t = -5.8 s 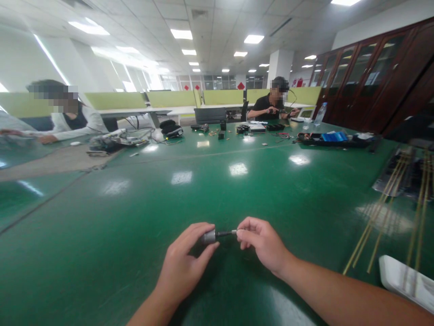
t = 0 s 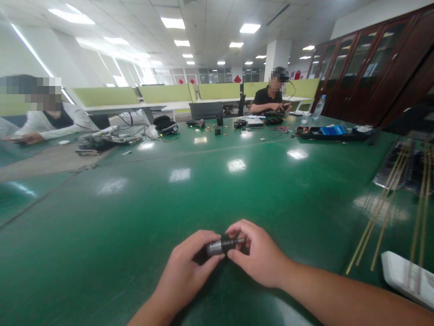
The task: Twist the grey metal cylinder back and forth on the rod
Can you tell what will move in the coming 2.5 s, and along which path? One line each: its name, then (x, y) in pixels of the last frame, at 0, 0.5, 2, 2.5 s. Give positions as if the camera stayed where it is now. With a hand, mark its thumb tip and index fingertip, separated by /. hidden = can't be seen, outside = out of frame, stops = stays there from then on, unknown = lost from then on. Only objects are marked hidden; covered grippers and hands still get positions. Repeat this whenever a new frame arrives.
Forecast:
right hand: (233, 254)/(227, 238) (232, 252)/(227, 241) (230, 244)/(224, 243) (230, 244)/(226, 242)

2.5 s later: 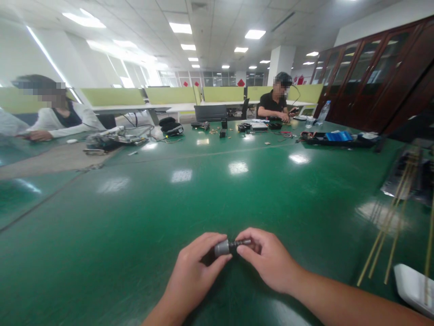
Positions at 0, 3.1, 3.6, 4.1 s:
grey metal cylinder on a dark rod: (226, 247) hidden hidden (191, 274)
right hand: (239, 249)/(235, 247) (245, 261)/(235, 263) (245, 263)/(235, 265) (232, 288)/(223, 259)

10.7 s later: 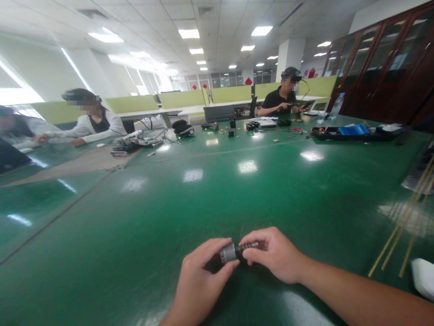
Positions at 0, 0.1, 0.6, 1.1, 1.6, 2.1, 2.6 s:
right hand: (244, 256)/(238, 253) (244, 255)/(238, 253) (244, 253)/(238, 251) (242, 251)/(240, 248) (244, 252)/(245, 247) unknown

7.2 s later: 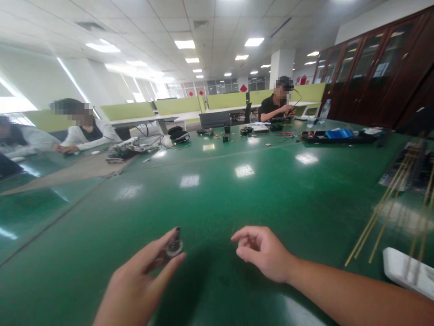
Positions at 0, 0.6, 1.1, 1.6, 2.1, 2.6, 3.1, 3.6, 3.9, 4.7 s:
right hand: (236, 253)/(231, 244) (237, 257)/(231, 237) (238, 257)/(230, 245) (236, 253)/(230, 246) (236, 252)/(231, 248) (236, 251)/(232, 247) (236, 252)/(234, 247) (236, 247)/(235, 246) (236, 247)/(236, 246) (237, 244)/(237, 243)

